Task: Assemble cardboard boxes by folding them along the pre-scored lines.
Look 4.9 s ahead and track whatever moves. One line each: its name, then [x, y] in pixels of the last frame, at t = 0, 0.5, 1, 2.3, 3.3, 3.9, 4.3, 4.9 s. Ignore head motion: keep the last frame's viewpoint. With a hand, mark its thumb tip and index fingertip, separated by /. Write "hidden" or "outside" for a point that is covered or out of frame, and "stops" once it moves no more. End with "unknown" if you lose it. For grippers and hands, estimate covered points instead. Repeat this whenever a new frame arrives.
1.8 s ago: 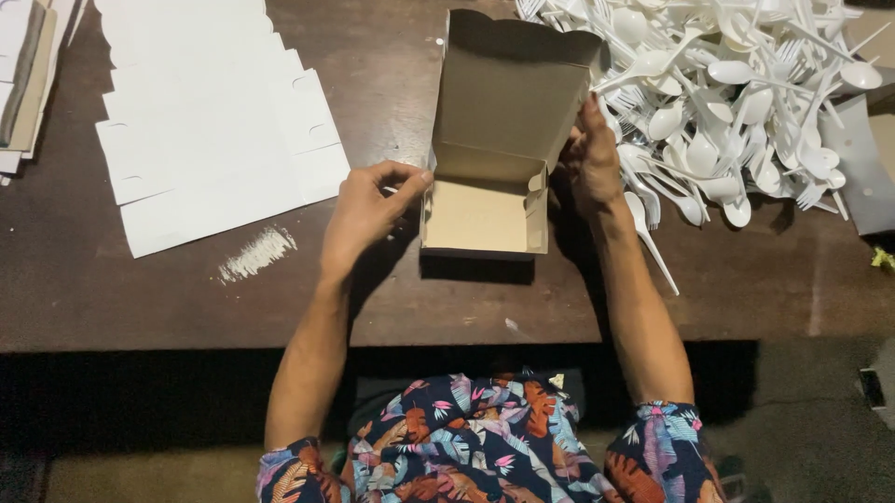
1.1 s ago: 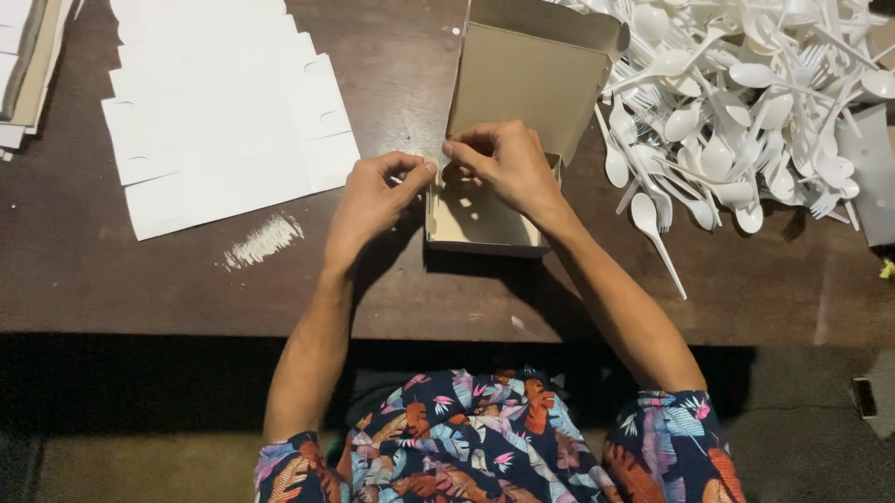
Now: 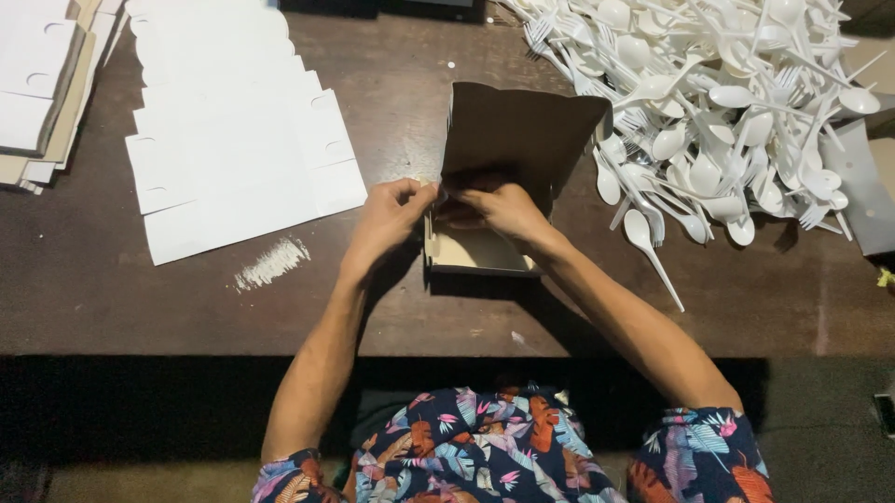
white cardboard box with scalloped lid: [503, 177] [503, 176] [498, 182] [495, 187] [499, 167] [483, 184] [483, 187] [480, 191]
left hand: [443, 186]/[435, 206] [425, 172]/[428, 194] [456, 210]/[420, 192] [432, 206]/[429, 180] [584, 189]/[557, 192] [552, 180]/[550, 171] [548, 191]/[557, 180] [560, 188]/[561, 182]
right hand: [442, 194]/[447, 208] [455, 190]/[450, 197] [456, 201]/[455, 209] [470, 229]/[476, 234] [574, 154]/[588, 140] [562, 174]/[565, 168] [563, 178]/[569, 169] [561, 181]/[568, 174]

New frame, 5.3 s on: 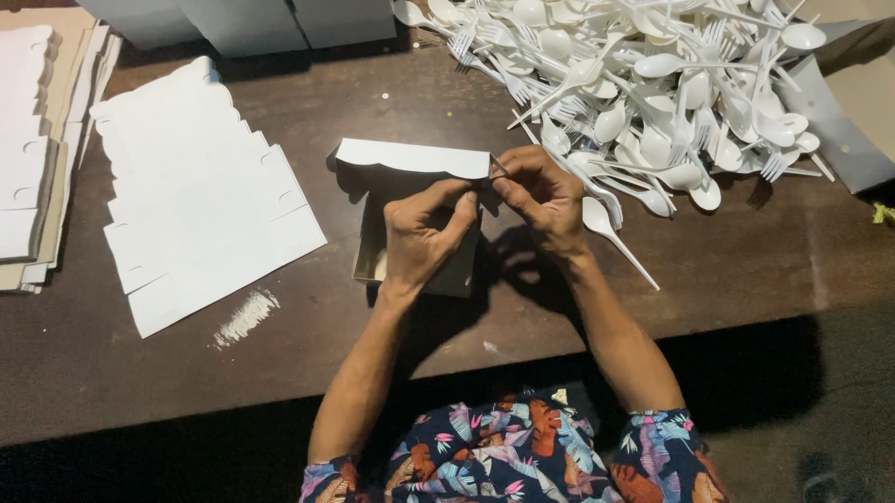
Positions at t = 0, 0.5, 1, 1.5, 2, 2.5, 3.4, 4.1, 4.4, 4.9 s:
white cardboard box with scalloped lid: [415, 207] [414, 210] [413, 207] [412, 195] [449, 189] [473, 203] [462, 216] [462, 213] [468, 210] [469, 211]
left hand: [473, 190]/[481, 189] [482, 193]/[480, 196] [470, 191]/[470, 192] [476, 192]/[475, 177] [401, 184]/[384, 161] [408, 167]/[388, 140] [421, 171]/[418, 159] [413, 173]/[419, 164] [433, 187]/[422, 164] [427, 180]/[408, 161]
right hand: [495, 184]/[500, 175] [495, 185]/[498, 177] [502, 184]/[496, 176] [485, 192]/[501, 173] [526, 163]/[536, 147] [522, 163]/[547, 150] [443, 168]/[450, 162] [451, 170]/[453, 167] [467, 164]/[468, 163] [470, 195]/[470, 195]

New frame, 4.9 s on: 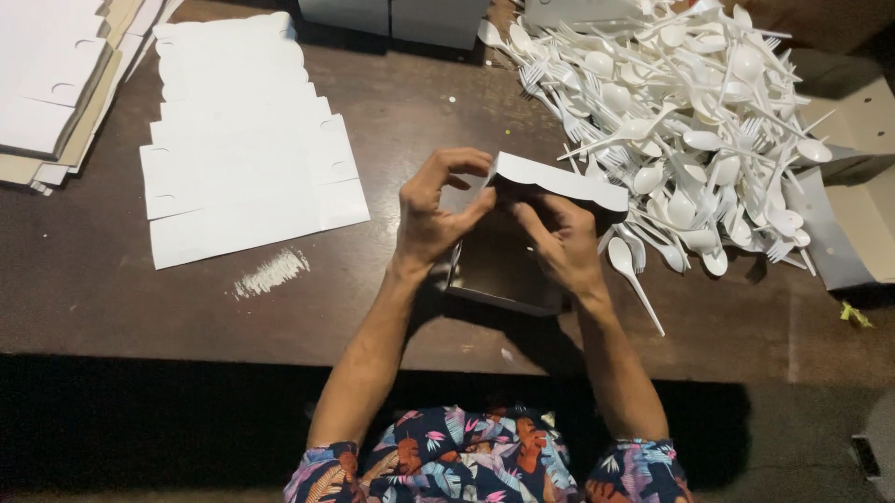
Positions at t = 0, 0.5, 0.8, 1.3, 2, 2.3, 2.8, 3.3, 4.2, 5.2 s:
white cardboard box with scalloped lid: [524, 226] [530, 231] [530, 241] [529, 243] [527, 241] [528, 234] [531, 240] [521, 225] [466, 174] [242, 51]
left hand: [499, 189]/[490, 167] [486, 194]/[500, 169] [477, 228]/[495, 203] [460, 288]/[492, 228] [464, 287]/[495, 236] [498, 237]/[492, 213] [511, 230]/[487, 174] [465, 167]/[485, 170] [398, 128]/[396, 143] [225, 71]/[200, 99]
right hand: [522, 213]/[521, 213] [607, 236]/[611, 223] [595, 250]/[595, 228] [582, 292]/[583, 250] [570, 302]/[575, 257] [596, 241]/[572, 229] [566, 234]/[584, 192] [575, 177]/[538, 189] [510, 183]/[515, 166] [300, 75]/[307, 69]

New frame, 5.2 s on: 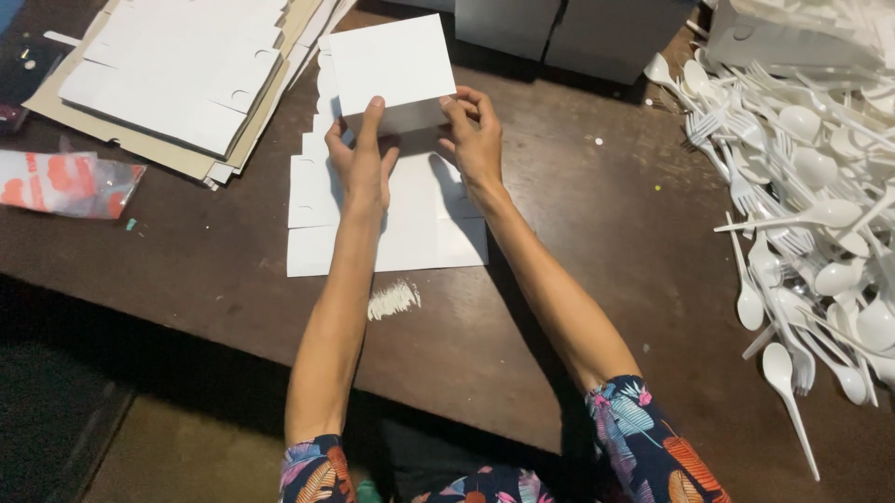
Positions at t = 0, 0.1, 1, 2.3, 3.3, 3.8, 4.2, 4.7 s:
white cardboard box with scalloped lid: [394, 73] [381, 55] outside outside stops
flat white and tan box blank: [399, 175] [399, 175] [399, 175] [399, 175] [352, 177] [352, 156] [254, 102] [313, 129]
left hand: [378, 99]/[346, 114] [360, 81]/[329, 99] outside [414, 17]/outside [376, 258]/[374, 256] [343, 220]/[340, 214] [252, 162]/[244, 168] [251, 192]/[198, 172]
right hand: [444, 102]/[451, 94] [431, 96]/[439, 73] [419, 34]/outside [409, 91]/[411, 26] [413, 148]/[438, 128] [492, 85]/[499, 91] [396, 172]/[420, 150] [397, 133]/[405, 128]

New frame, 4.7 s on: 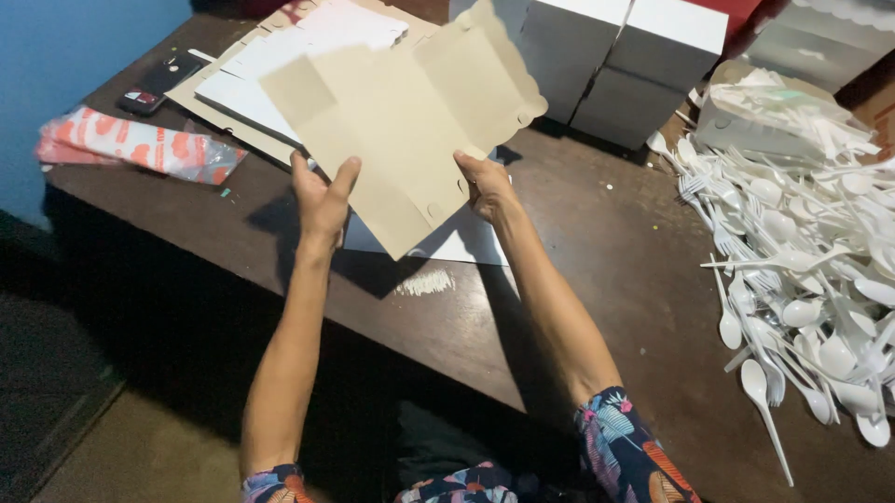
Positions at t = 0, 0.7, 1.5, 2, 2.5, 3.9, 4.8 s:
flat white and tan box blank: [406, 126] [539, 239] [600, 318] [605, 311] [607, 303] [616, 279] [621, 289]
left hand: [357, 157]/[321, 136] [475, 275]/[464, 251] [645, 313]/[638, 260] [648, 363]/[639, 278] [611, 423]/[633, 359] [613, 353]/[626, 297] [604, 372]/[624, 294]
right hand: [457, 150]/[460, 151] [602, 243]/[610, 233] [639, 301]/[662, 265] [635, 295]/[654, 259] [634, 292]/[650, 259] [606, 363]/[625, 276] [664, 390]/[687, 326]

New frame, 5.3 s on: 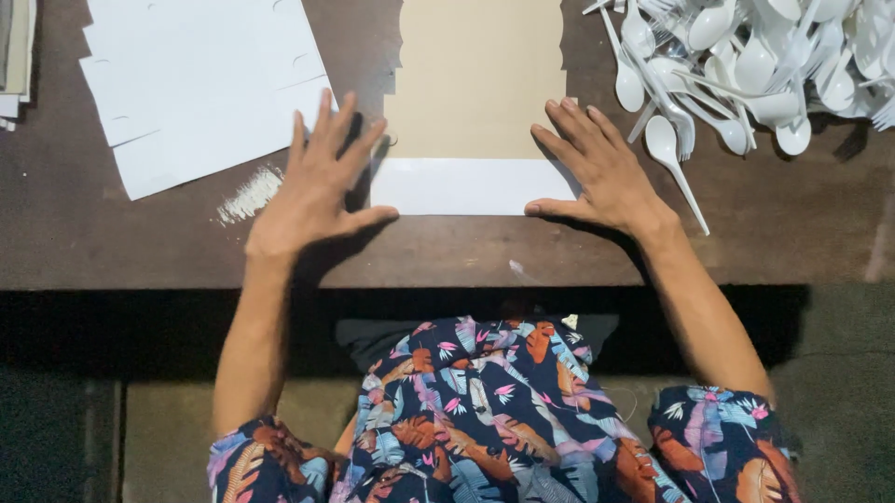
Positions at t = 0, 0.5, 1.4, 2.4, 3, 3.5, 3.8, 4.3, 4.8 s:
flat white and tan box blank: [480, 98] [486, 92] [494, 100] [491, 58] [483, 65] [486, 91] [490, 98] [487, 98] [480, 107]
left hand: [403, 214]/[393, 123] [451, 201]/[453, 148] [452, 228]/[445, 198] [467, 126]/[455, 58] [470, 74]/[435, 16] [481, 85]/[433, 28] [445, 80]/[438, 21] [476, 184]/[460, 90] [486, 196]/[485, 121]
right hand: [530, 207]/[534, 124] [471, 273]/[451, 212] [595, 236]/[578, 171] [572, 89]/[615, 43] [523, 133]/[533, 74] [531, 149]/[536, 88] [535, 154]/[539, 95] [456, 168]/[457, 91] [519, 191]/[524, 105]

